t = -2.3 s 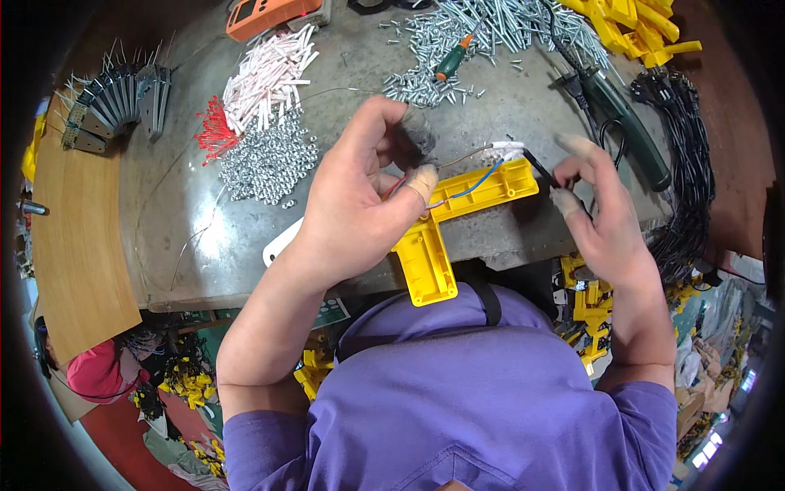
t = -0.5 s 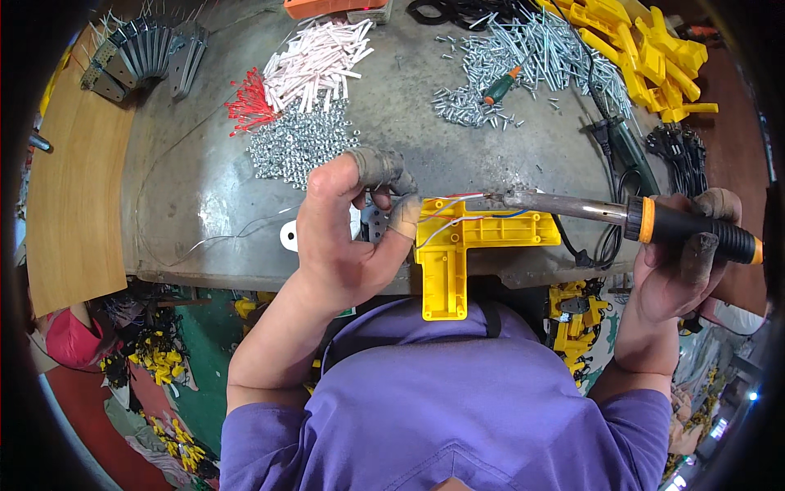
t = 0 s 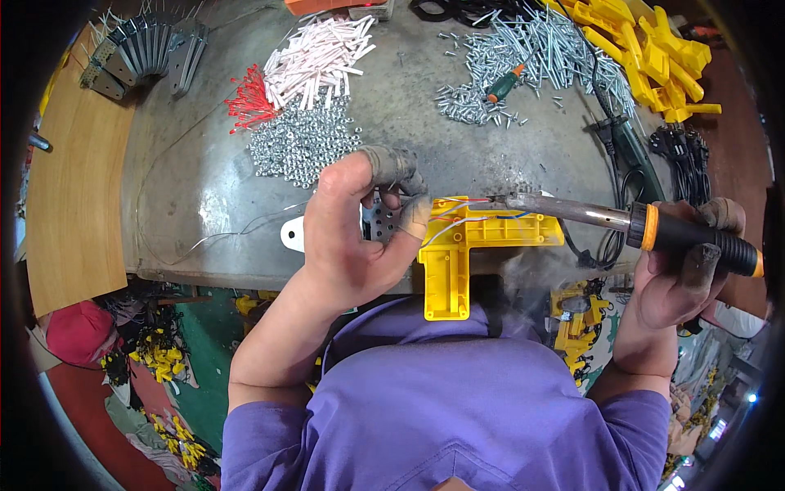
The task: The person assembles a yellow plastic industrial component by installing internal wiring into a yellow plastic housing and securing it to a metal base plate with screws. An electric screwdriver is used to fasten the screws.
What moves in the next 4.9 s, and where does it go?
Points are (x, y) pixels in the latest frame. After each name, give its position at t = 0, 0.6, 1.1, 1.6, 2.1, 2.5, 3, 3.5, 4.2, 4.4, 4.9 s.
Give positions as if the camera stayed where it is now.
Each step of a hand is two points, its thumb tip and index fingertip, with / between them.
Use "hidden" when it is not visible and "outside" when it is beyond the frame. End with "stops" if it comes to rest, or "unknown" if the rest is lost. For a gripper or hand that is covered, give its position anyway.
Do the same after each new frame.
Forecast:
yellow housing half with metal plate: (442, 228) (442, 228) (442, 228) (442, 228) (442, 228) (443, 225) (446, 230) (443, 235) (450, 239) (436, 225) (457, 253)
black and orange soldering iron: (646, 227) (659, 232) (642, 246) (638, 254) (649, 265) (670, 158) outside hidden hidden hidden hidden
thin solder wire: (255, 222) (258, 219) (259, 222) (260, 223) (260, 199) stops
black power cord with plug: (606, 245) (606, 245) (606, 245) (606, 245) (606, 245) (606, 245) (606, 245) (588, 251) (628, 211) (624, 195) (625, 203)
left hand: (419, 206)/(393, 168) (415, 207)/(391, 169) (430, 219)/(408, 183) (437, 219)/(421, 182) (343, 139)/(333, 108) (472, 226)/(478, 209) (491, 245)/(496, 225) (545, 179)/(552, 140) (470, 228)/(470, 171) (537, 284)/(557, 277) (450, 239)/(471, 218)
right hand: (699, 247)/(705, 208) (705, 254)/(709, 215) (698, 268)/(699, 225) (686, 290)/(703, 247) (706, 297)/(712, 264) (719, 180)/(714, 146) outside (572, 146)/(561, 127) (526, 212)/(520, 205) (561, 215)/(540, 196) (535, 236)/(542, 225)

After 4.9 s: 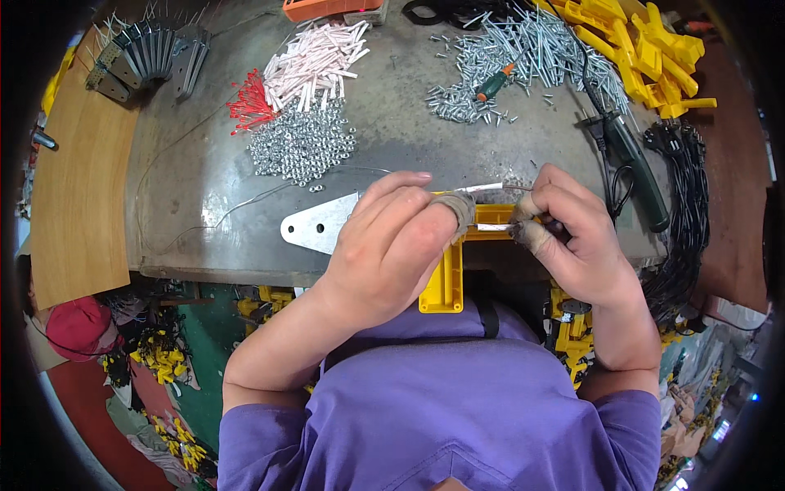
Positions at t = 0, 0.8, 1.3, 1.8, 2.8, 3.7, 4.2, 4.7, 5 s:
yellow housing half with metal plate: (444, 245) (433, 238) (447, 238) (441, 235) (358, 202) (438, 248) (439, 256) (440, 237) (448, 224)
small green and orange screwdriver: (493, 83) (493, 83) (493, 83) hidden hidden (471, 70) (477, 75) stops
black power cord with plug: (616, 196) (612, 202) (591, 262) (591, 262) (591, 262) (591, 262) (591, 262) (591, 262) (615, 221)
left hand: (440, 233)/(457, 211) (436, 218)/(444, 166) (435, 224)/(458, 191) (428, 227)/(452, 180) (588, 269)/(549, 203) (426, 228)/(438, 208) (424, 240)/(439, 213) (428, 242)/(440, 194) (471, 275)/(497, 233)
right hand: (524, 229)/(529, 218) (515, 252)/(512, 239) (515, 119)/(507, 97) (709, 125)/(635, 74) (562, 137)/(511, 186) (466, 123)/(478, 103) (478, 262)/(480, 234) (496, 277)/(498, 223) (575, 300)/(584, 267)

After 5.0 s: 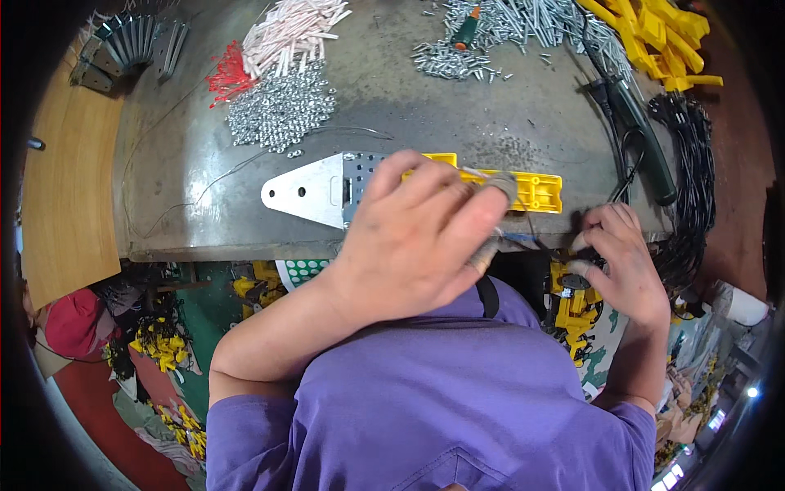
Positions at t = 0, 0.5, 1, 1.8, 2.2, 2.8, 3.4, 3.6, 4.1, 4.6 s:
yellow housing half with metal plate: (435, 184) (439, 195) (442, 202) (440, 201) (439, 193) (434, 182) (427, 182) (405, 175) (410, 179) (421, 179)
black power cord with plug: (621, 190) (626, 171) (623, 167) (615, 174) (624, 166) (611, 199) (620, 195) (611, 196) stops
left hand: (465, 243)/(492, 194) (409, 198)/(427, 144) (422, 177)/(463, 122) (425, 189)/(446, 115) (422, 192)/(443, 110) (429, 228)/(447, 184) (443, 291)/(460, 255) (430, 269)/(454, 236) (424, 268)/(449, 240) (434, 267)/(456, 245)
right hand: (579, 274)/(588, 238) (567, 202)/(574, 192) (553, 215)/(553, 190) (556, 243)/(563, 209) (567, 200)/(568, 184) (492, 194)/(488, 180) (462, 195)/(443, 178) (455, 196)/(439, 176) (631, 28)/(639, 20) (684, 256)/(689, 211)

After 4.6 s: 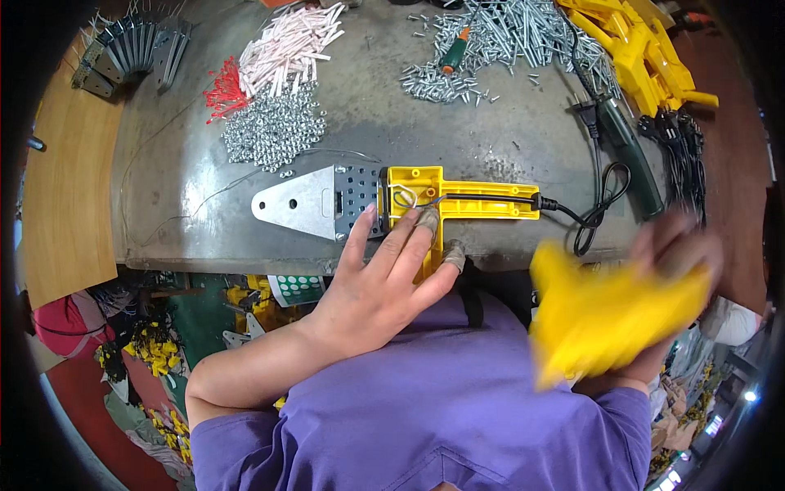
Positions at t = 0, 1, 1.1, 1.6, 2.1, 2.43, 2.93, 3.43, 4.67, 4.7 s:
yellow housing half with metal plate: (413, 199) (395, 200) (399, 196) (342, 170) (331, 194) (332, 197) (379, 198) stops
yellow housing cover: (607, 317) (446, 215) (446, 210) (457, 203) (443, 199) (444, 196) (433, 206) stops
short silver screw: hidden hidden hidden hidden hidden hidden hidden (446, 307) (525, 200) (524, 200)
left hand: (422, 285)/(444, 264) (423, 298)/(465, 277) (425, 302)/(468, 288) (417, 251)/(466, 235) (430, 286)/(464, 224) (434, 282)/(465, 208) (427, 83)/(434, 48) (404, 73)/(408, 41) (427, 318)/(433, 280) (425, 317)/(433, 282)
right hand: (668, 283)/(675, 239) (474, 231)/(474, 163) (475, 228)/(473, 162) (485, 216)/(476, 168) (485, 198)/(468, 162) (516, 104)/(493, 75) (512, 109)/(495, 70) (466, 308)/(467, 294) (549, 193)/(549, 167) (547, 193)/(547, 166)

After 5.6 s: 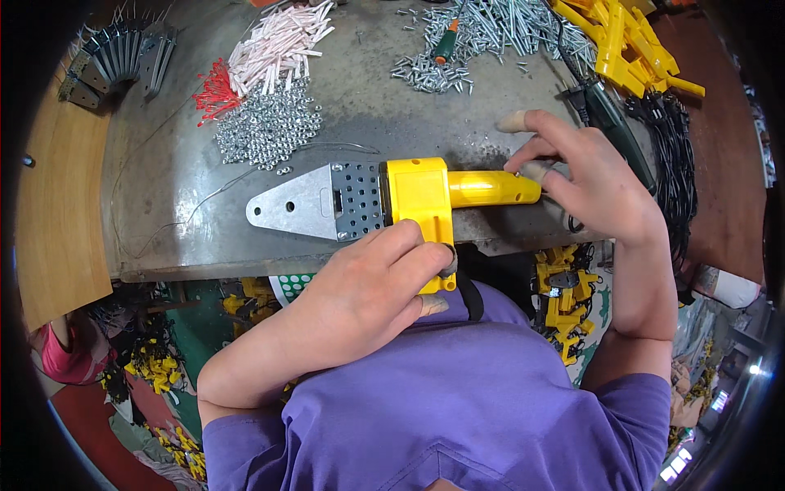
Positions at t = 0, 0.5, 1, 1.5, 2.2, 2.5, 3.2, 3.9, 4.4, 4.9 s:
yellow housing half with metal plate: (377, 196) (375, 184) (375, 184) (377, 214) (391, 210) (321, 185) (374, 213) stops
yellow housing cover: (428, 196) (428, 188) (428, 188) (433, 200) (433, 208) (435, 218) (425, 212) stops
short silver screw: (515, 174) (526, 194) stops
short silver screw: hidden hidden (537, 196) (523, 189) (525, 217) stops
left hand: (430, 308)/(442, 270) (431, 262)/(440, 217) (393, 79)/(402, 40) (403, 160)/(416, 106) (421, 166)/(437, 137) (433, 204)/(446, 171) (479, 52)/(461, 11) (490, 172)/(504, 134) (489, 173)/(500, 142) (498, 160)/(474, 162)
right hand: (540, 172)/(512, 123) (532, 71)/(529, 52) (545, 201)/(546, 169) (529, 212)/(527, 193) (525, 42)/(525, 21) (536, 58)/(534, 27) (532, 54)/(519, 33) (529, 202)/(534, 192) (515, 63)/(520, 45) (569, 140)/(572, 128)

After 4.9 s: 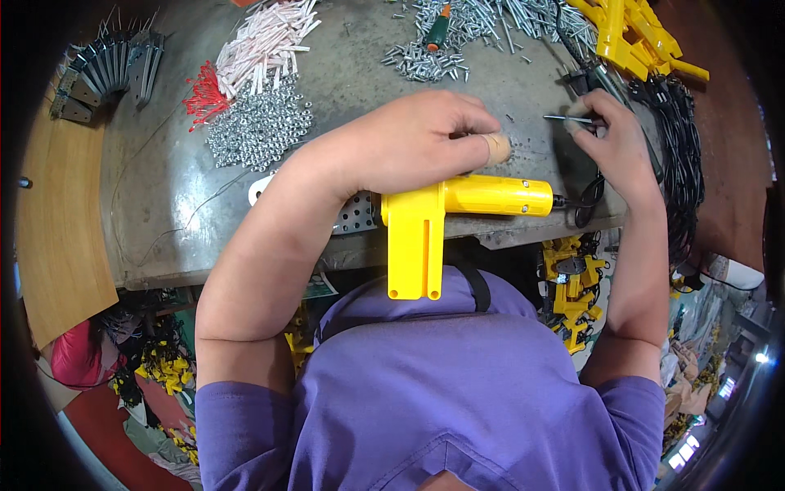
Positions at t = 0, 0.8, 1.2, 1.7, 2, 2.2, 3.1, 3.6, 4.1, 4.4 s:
yellow housing half with metal plate: (370, 211) (370, 211) (370, 211) (315, 199) (314, 202) (314, 202) (317, 201) (350, 176) (353, 170) (358, 162)
yellow housing cover: (421, 211) (421, 211) (421, 211) (429, 194) (440, 202) (440, 201) (442, 198) (484, 159) (489, 160) (492, 155)
dark green electric screwdriver: (632, 117) (632, 117) (616, 115) (706, 148) (673, 192) (665, 188) (646, 119) (679, 220) (623, 329) (603, 421)
long silver screw: (564, 118) (462, 215) hidden hidden hidden hidden hidden hidden hidden hidden
left hand: (496, 150)/(471, 152) (490, 141)/(467, 137) (457, 215)/(460, 151) (423, 285)/(454, 230) (437, 282)/(460, 232) (444, 285)/(460, 235) (453, 273)/(464, 225) (481, 239)/(495, 190) (478, 237)/(497, 185) (474, 233)/(499, 180)
right hand: (571, 125)/(574, 112) (488, 232)/(491, 223) (607, 147)/(617, 110) (701, 153)/(678, 92) (671, 219)/(678, 95) (647, 257)/(663, 131) (676, 181)/(619, 65) (755, 291)/(750, 167) (568, 429)/(601, 299) (526, 438)/(543, 329)

